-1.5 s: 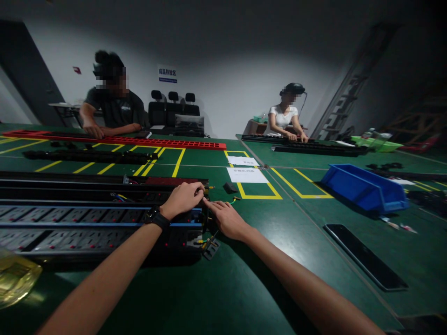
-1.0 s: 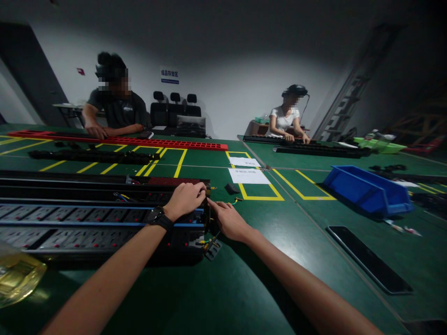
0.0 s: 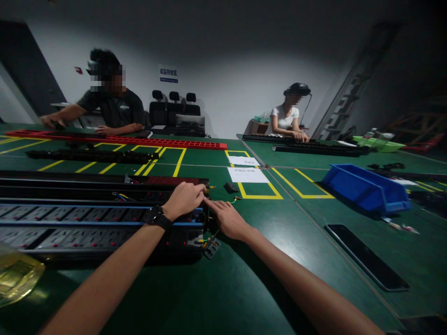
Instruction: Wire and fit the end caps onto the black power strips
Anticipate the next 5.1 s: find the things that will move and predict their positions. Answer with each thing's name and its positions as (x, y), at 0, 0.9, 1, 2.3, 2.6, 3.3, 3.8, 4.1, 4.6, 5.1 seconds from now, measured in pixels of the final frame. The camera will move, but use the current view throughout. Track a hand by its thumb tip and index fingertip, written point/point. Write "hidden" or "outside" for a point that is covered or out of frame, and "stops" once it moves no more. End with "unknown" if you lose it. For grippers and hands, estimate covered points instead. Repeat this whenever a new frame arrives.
short yellow-green wire: (235, 200) (234, 199) (234, 199) hidden (230, 197) (211, 189) (212, 187) (212, 187) (212, 189) (215, 193)
left hand: (201, 192)/(204, 192) (198, 186)/(199, 189) (197, 186)/(199, 190) (199, 188)/(200, 191) (199, 188)/(200, 191) (195, 184)/(198, 187) stops
right hand: (218, 216)/(203, 199) (232, 198)/(232, 191) (231, 198)/(234, 192) unknown

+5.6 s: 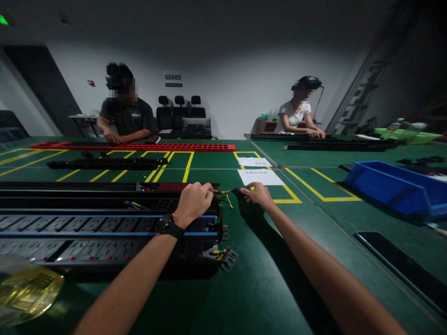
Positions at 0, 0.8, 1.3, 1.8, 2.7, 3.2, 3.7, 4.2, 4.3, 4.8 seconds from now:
black plastic end cap: (240, 192) (228, 188) (229, 188) (230, 188) (228, 188) (230, 190) (229, 191) (228, 194) stops
right hand: (241, 190)/(244, 190) (233, 189)/(231, 187) (232, 189)/(231, 186) (233, 188)/(231, 186) (232, 187)/(230, 187) (225, 191)/(227, 194) (225, 191)/(227, 188) (227, 195)/(225, 194) (226, 195)/(225, 196) (227, 196)/(226, 197)

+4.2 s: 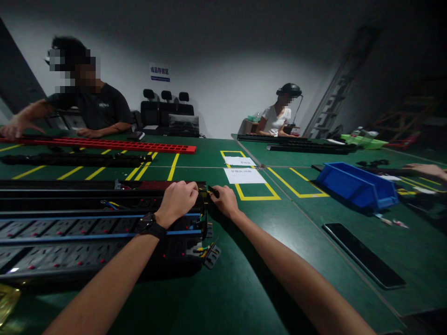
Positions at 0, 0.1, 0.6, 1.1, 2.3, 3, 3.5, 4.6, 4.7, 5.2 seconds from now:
black plastic end cap: (212, 256) (212, 256) (212, 256) (212, 256) (212, 256) (212, 256) (212, 256) (212, 256) (212, 256) (245, 236)
black plastic end cap: (209, 230) (209, 230) (209, 230) (209, 230) (209, 230) (209, 230) (208, 230) (238, 214) stops
right hand: (212, 193)/(211, 192) (212, 193)/(211, 195) (212, 195)/(212, 196) (211, 194)/(212, 195) (212, 194)/(211, 198) (220, 183)/(220, 174) (210, 230)/(203, 223) (228, 219)/(226, 211) (220, 228)/(215, 224) (237, 242)/(239, 241)

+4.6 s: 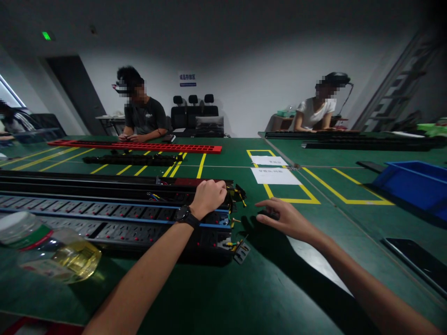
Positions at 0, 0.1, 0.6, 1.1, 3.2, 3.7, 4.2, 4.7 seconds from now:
black plastic end cap: (240, 193) (240, 193) (240, 193) (240, 193) (240, 193) (240, 193) (241, 188) (248, 184)
black plastic end cap: (242, 252) (242, 252) (277, 236) (290, 223) (298, 228) stops
right hand: (258, 217)/(255, 209) (250, 224)/(244, 221) (268, 240)/(269, 240) (293, 226)/(291, 222) unknown

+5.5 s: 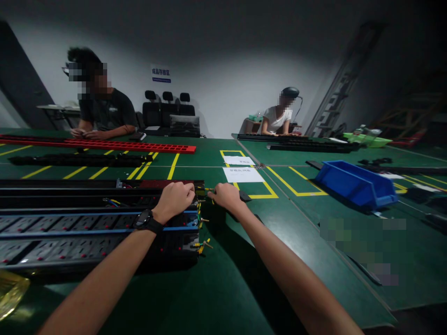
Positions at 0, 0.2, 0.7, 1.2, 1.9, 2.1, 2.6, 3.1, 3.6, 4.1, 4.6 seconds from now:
short yellow-green wire: (208, 191) (206, 191) (205, 192) (206, 193) (200, 193) (201, 194) (209, 196) (215, 200) (222, 203) stops
right hand: (211, 192)/(217, 194) (211, 194)/(212, 197) (210, 195)/(210, 197) (211, 197)/(211, 198) (200, 201)/(199, 202) (196, 201)/(194, 201) (205, 200)/(203, 201) (192, 218)/(198, 221) (201, 245)/(206, 239) (196, 243)/(199, 239) (197, 241)/(205, 236)

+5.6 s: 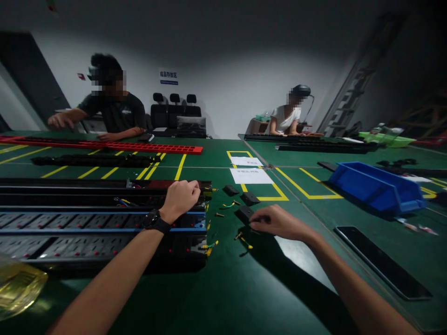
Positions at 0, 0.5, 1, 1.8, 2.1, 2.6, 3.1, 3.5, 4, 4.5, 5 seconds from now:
left hand: (195, 188)/(195, 193) (196, 189)/(197, 194) (197, 190)/(197, 195) (208, 202)/(212, 203) (210, 241)/(211, 240) (212, 262)/(215, 263) (212, 252)/(209, 254) (211, 250)/(207, 252) stops
right hand: (254, 223)/(254, 230) (258, 205)/(254, 204) (248, 214)/(245, 210) (229, 239)/(225, 236) (221, 257)/(212, 245) (220, 257)/(211, 251) (223, 256)/(212, 253) (226, 255)/(211, 249) (226, 256)/(212, 248) (223, 259)/(210, 250) (222, 258)/(210, 252)

